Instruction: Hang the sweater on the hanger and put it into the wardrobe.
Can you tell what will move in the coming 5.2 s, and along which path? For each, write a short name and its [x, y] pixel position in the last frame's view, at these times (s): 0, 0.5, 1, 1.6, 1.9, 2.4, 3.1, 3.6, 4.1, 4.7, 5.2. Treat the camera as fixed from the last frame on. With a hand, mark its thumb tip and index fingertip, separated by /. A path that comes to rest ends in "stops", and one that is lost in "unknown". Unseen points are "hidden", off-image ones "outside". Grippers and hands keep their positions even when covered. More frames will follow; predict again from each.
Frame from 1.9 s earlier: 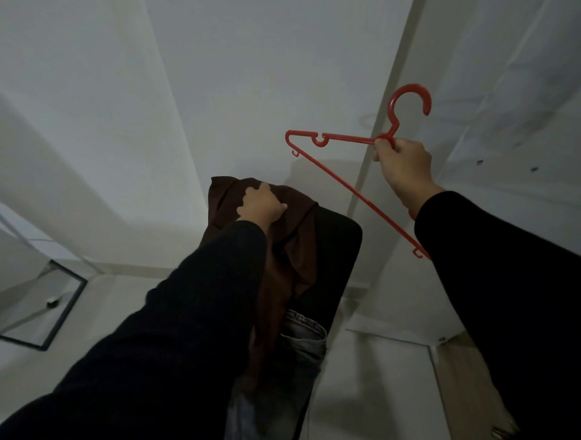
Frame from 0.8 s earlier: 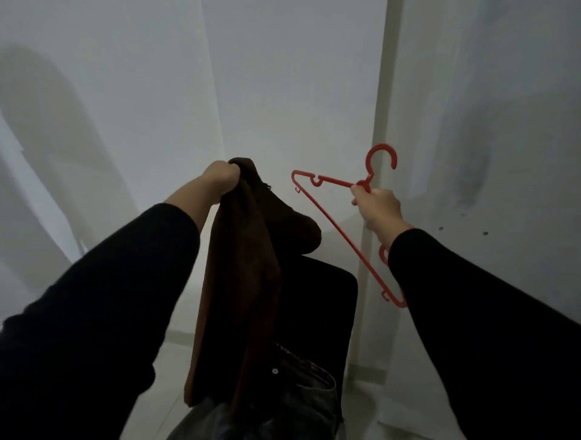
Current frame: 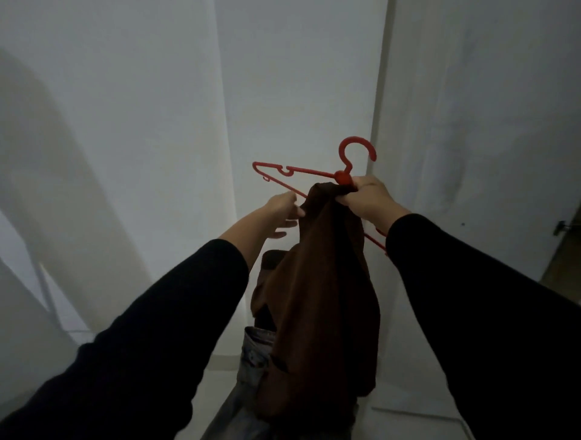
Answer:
red plastic hanger: [341, 178] [401, 133] [452, 112] [479, 139] [482, 124] [488, 85] [462, 141] [466, 174] [461, 187] [474, 198] [440, 192]
brown sweater: [320, 308] [364, 300] [402, 302] [386, 295] [355, 303] [376, 319] [394, 307] [406, 302] [398, 300] [395, 311] [387, 309]
left hand: [299, 202]/[304, 213] [353, 253]/[349, 246] [364, 277]/[360, 284] [344, 195]/[348, 207] [371, 174]/[363, 189] [377, 190]/[383, 198] [388, 158]/[396, 177] [348, 114]/[387, 157] [345, 90]/[390, 143] [364, 148]/[351, 173] [340, 186]/[324, 192]
right hand: [334, 193]/[330, 190] [388, 154]/[383, 143] [437, 130]/[432, 122] [459, 150]/[457, 152] [492, 116]/[469, 131] [501, 82]/[471, 92] [472, 132]/[449, 148] [471, 163]/[456, 186] [466, 179]/[444, 196] [467, 192]/[468, 220] [449, 188]/[435, 189]

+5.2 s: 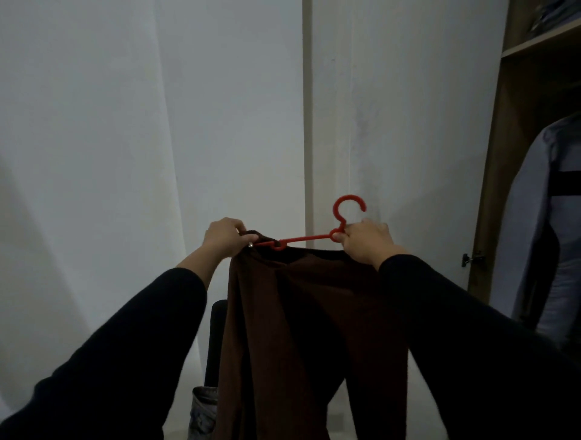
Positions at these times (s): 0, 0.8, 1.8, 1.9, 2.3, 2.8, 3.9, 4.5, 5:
red plastic hanger: [334, 235] [347, 201] [335, 209] [334, 208] [318, 206] [310, 200] [452, 181] [518, 147] outside
brown sweater: [300, 340] [315, 330] [298, 337] [297, 335] [309, 345] [309, 343] [434, 319] [471, 265] [534, 232]
left hand: [257, 235]/[245, 240] [275, 264]/[252, 248] [208, 216]/[212, 218] [214, 203]/[221, 214] [284, 220]/[281, 227] [281, 215]/[283, 217] [397, 205]/[390, 215] [469, 167]/[458, 174] [502, 151]/[507, 146]
right hand: [337, 232]/[332, 232] [345, 189]/[342, 202] [333, 199]/[336, 218] [332, 198]/[333, 216] [318, 209]/[327, 216] [370, 220]/[368, 228] [475, 191]/[479, 187] [492, 149]/[509, 154] [564, 119]/[576, 120]

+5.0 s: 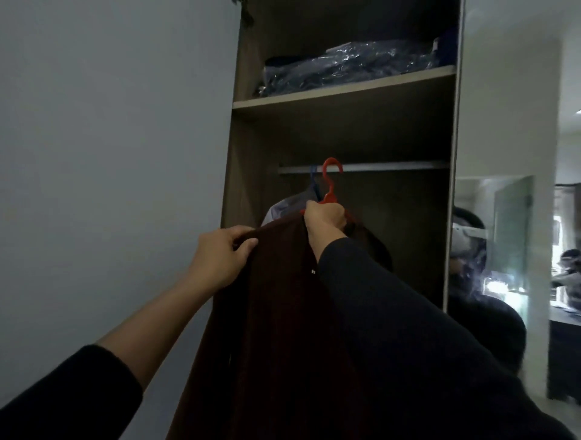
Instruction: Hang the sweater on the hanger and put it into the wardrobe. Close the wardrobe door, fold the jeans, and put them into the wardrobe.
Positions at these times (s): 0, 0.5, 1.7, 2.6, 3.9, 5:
red plastic hanger: [330, 198] [347, 175] [352, 195] hidden hidden hidden
brown sweater: [277, 336] [298, 278] [316, 360] [316, 360] [316, 360] hidden
white wardrobe door: [113, 209] [113, 209] [113, 209] [113, 209] [151, 366] [302, 329]
left hand: [255, 234]/[258, 226] [297, 194]/[295, 186] [240, 264]/[220, 232] outside outside/[29, 358] [425, 349]/[418, 301]
right hand: [307, 202]/[314, 206] [331, 174]/[333, 177] [302, 226]/[319, 206] outside outside outside

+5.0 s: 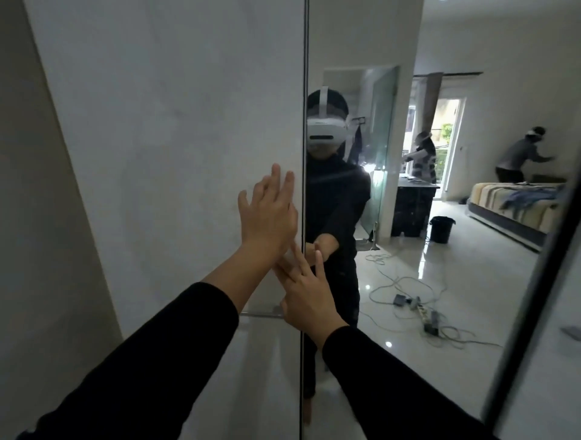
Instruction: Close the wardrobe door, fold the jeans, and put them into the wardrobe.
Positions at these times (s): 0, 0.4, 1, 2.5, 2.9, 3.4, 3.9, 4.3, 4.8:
white wardrobe door: [195, 209] [337, 370] stops
white wardrobe door: [556, 372] [556, 372] [556, 372] outside outside outside outside outside outside
left hand: [292, 202]/[286, 168] [388, 213]/[384, 170] outside outside unknown
right hand: [290, 304]/[281, 268] [357, 314]/[349, 272] [558, 328]/[553, 293] outside unknown

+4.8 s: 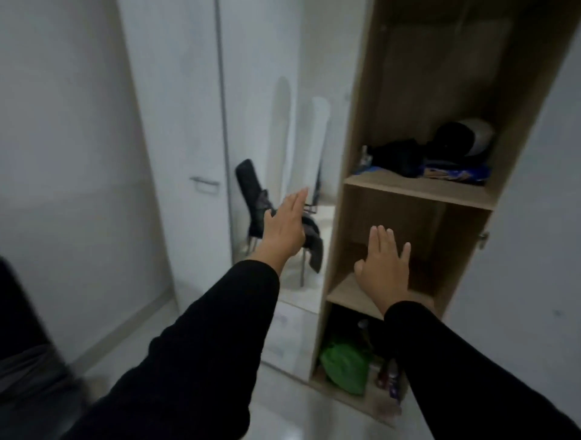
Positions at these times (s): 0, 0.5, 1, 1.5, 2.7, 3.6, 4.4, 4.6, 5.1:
gray jeans: [32, 399] [32, 399] [32, 399] outside outside hidden hidden hidden hidden
left hand: [296, 221]/[303, 184] [23, 313]/[17, 265] outside outside outside outside outside outside unknown
right hand: [364, 258]/[376, 224] [137, 291]/[149, 253] outside outside [23, 363]/[27, 361] outside outside outside outside

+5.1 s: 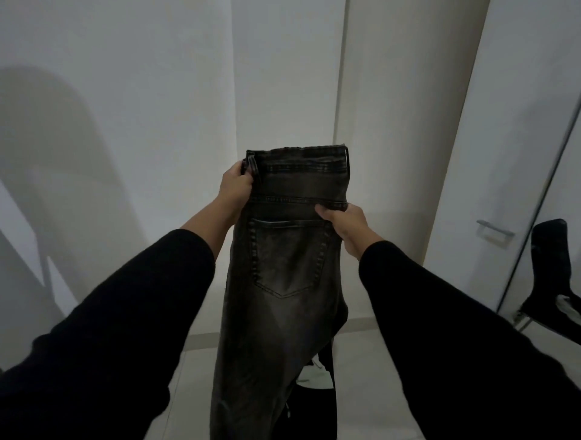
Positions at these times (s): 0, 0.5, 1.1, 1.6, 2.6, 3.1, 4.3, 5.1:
gray jeans: [281, 295] [284, 265] [274, 279] [273, 257] [312, 289] [280, 272] [296, 288] [294, 308]
left hand: [258, 164]/[262, 164] [266, 225]/[258, 237] [251, 176]/[246, 187] [221, 156]/[218, 162] [270, 220]/[280, 250] [290, 175]/[287, 194] [279, 209]/[263, 182] [275, 227]/[267, 220]
right hand: [314, 205]/[320, 205] [304, 148]/[309, 155] [334, 208]/[346, 227] [332, 196]/[320, 225] [334, 177]/[334, 186] [322, 217]/[329, 234] [334, 211]/[332, 207] [337, 228]/[341, 235]

